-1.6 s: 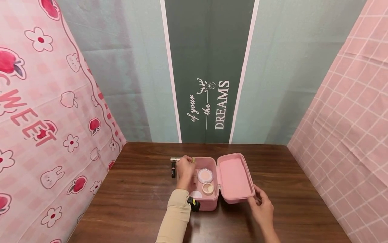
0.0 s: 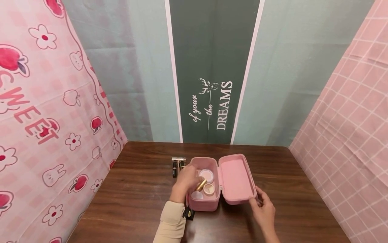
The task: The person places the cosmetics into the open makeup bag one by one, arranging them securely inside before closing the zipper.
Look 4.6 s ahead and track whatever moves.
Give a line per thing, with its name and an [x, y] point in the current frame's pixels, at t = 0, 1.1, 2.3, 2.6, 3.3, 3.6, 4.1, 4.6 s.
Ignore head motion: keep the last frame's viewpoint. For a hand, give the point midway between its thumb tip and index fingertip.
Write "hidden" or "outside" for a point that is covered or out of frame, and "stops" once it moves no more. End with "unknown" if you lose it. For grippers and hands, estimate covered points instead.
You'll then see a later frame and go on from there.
left hand: [204, 176] [183, 171] [184, 176] [183, 178] [181, 177] [179, 178] stops

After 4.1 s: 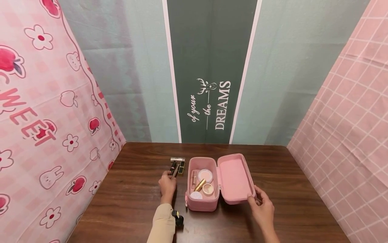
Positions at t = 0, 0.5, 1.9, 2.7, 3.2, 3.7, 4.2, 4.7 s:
slim bronze cosmetic stick: [176, 171] [176, 171] [182, 167] [193, 168] [196, 169] [193, 168] [194, 168] [197, 177]
left hand: [175, 177] [175, 177] [183, 176] [195, 178] [199, 177] [195, 175] stops

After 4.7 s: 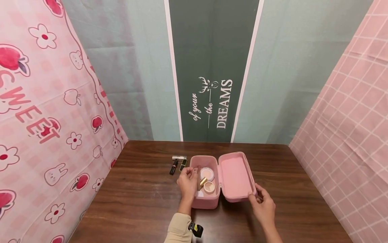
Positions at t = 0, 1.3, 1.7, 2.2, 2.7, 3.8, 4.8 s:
left hand: [198, 171] [190, 173] [186, 169] [186, 167] [186, 168] [186, 168] [183, 171]

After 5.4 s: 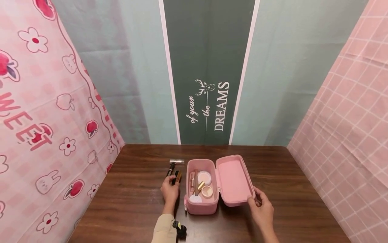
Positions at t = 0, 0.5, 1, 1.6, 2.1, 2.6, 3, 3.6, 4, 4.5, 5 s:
black and gold square lipstick: [177, 178] [177, 177] [179, 176] [181, 175] [189, 179] [192, 179] [191, 175] [191, 177] [190, 181] [191, 186] [190, 188]
left hand: [178, 182] [180, 183] [182, 182] [183, 181] [191, 187] [196, 187] [195, 182] [195, 181] [195, 182] [197, 190] [193, 192]

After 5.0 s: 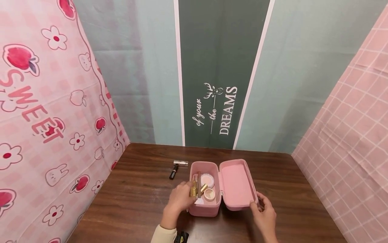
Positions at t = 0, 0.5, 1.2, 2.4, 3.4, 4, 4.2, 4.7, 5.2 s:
left hand: [197, 193] [187, 187] [178, 183] [178, 175] [176, 176] [176, 179] stops

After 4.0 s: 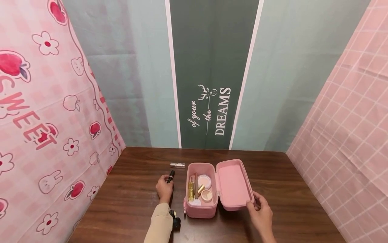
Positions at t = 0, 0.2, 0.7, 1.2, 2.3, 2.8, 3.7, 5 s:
black lipstick with silver band: [170, 178] [171, 178] [172, 179] [170, 180] [174, 183] [174, 183] [189, 182] [190, 176]
left hand: [173, 181] [172, 181] [173, 181] [171, 181] [175, 187] [176, 188] [191, 187] [193, 178]

